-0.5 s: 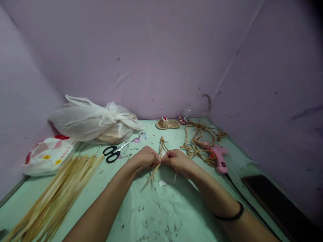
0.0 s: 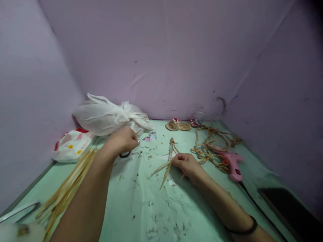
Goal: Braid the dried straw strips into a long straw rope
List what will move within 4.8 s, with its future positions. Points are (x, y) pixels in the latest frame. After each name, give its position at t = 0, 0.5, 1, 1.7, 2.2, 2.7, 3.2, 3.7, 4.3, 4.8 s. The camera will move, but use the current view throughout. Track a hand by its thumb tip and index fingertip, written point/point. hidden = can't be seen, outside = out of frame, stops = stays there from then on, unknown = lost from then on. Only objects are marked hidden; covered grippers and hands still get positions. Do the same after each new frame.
dried straw strip: hidden (97, 170) (116, 171) (150, 171) (162, 168) (155, 177) (147, 187) (187, 199) (192, 200) (201, 192)
left hand: (137, 147)/(136, 149) (107, 155)/(106, 153) (131, 153)/(132, 152) (164, 164)/(166, 162) (166, 161)/(166, 160) (167, 165)/(169, 166) (168, 163)/(169, 164) (176, 163)/(172, 165) (178, 163)/(172, 162) (174, 162)/(171, 162)

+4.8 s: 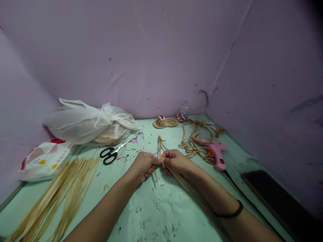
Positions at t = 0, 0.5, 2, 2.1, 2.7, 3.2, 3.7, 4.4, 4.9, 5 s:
dried straw strip: (187, 190) (188, 198) (167, 201) (170, 201) (166, 198) (168, 197) (169, 200) (181, 204) (179, 204) (190, 206)
left hand: (160, 163)/(156, 163) (160, 165)/(156, 163) (152, 165)/(155, 167) (153, 164)/(155, 166) (154, 165)/(155, 170) (159, 167)/(159, 170) (165, 177)/(165, 177) (156, 166)/(155, 167) stops
right hand: (163, 163)/(162, 163) (165, 164)/(165, 166) (158, 163)/(160, 166) (158, 163)/(159, 166) (158, 162)/(159, 165) (159, 162)/(159, 163) (157, 160)/(159, 162) (157, 162)/(160, 166) (159, 164)/(159, 168) (161, 164)/(160, 167)

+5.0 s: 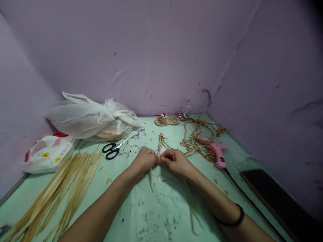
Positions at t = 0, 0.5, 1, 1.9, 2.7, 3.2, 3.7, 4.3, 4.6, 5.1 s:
dried straw strip: (191, 200) (183, 208) (146, 200) hidden hidden (143, 192) (143, 194) (146, 196) (148, 195) (154, 197)
dried straw strip: hidden hidden hidden hidden (101, 169) (192, 178) (191, 184) (193, 187) (192, 189) (166, 198)
right hand: (163, 160)/(162, 163) (161, 168)/(159, 171) (163, 159)/(162, 163) (107, 152)/(107, 150) (97, 140)/(105, 137) (168, 159)/(166, 161) (169, 161)/(165, 162) (165, 163)/(163, 163) (164, 162)/(164, 163) (161, 160)/(164, 160)

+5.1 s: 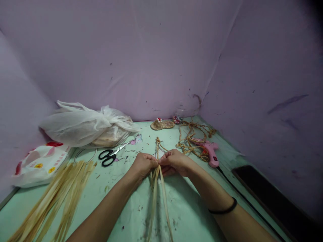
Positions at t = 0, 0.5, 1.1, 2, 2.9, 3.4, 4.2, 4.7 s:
dried straw strip: (154, 200) (154, 201) (152, 202) (148, 204) (140, 232) (149, 207) stops
dried straw strip: (165, 200) (159, 201) (168, 202) (190, 188) (187, 192) (189, 190) (189, 189) (185, 185)
left hand: (158, 164)/(159, 165) (161, 163)/(160, 167) (161, 164)/(160, 166) (153, 165)/(153, 171) (161, 168)/(159, 173) (155, 162)/(158, 166) (161, 163)/(157, 167) (160, 165)/(159, 170)

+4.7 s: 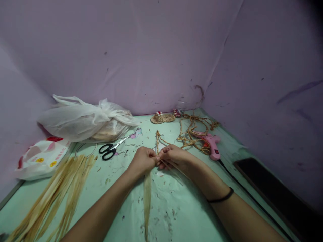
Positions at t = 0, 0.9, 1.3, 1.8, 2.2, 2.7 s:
dried straw strip: (147, 198) (152, 197) (153, 202) (147, 193) (140, 199) (159, 211)
dried straw strip: (184, 177) (174, 194) (145, 198) (149, 202) (149, 202) (145, 223)

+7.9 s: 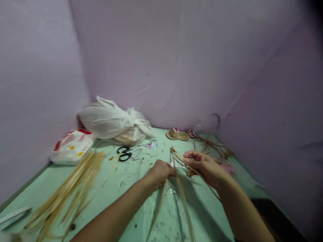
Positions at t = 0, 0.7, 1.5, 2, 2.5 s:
dried straw strip: (160, 202) (166, 200) (167, 201) (165, 203) (166, 205)
dried straw strip: (184, 202) (190, 213) (191, 213) (183, 213) (189, 215)
dried straw strip: (201, 176) (206, 203) (209, 203) (188, 216) (192, 220)
left hand: (176, 175)/(175, 175) (180, 172)/(175, 174) (183, 172)/(177, 175) (178, 174)/(176, 177) (181, 171)/(177, 175)
right hand: (184, 161)/(184, 158) (181, 172)/(178, 173) (182, 176)/(182, 180) (186, 179)/(180, 184) (176, 171)/(178, 170)

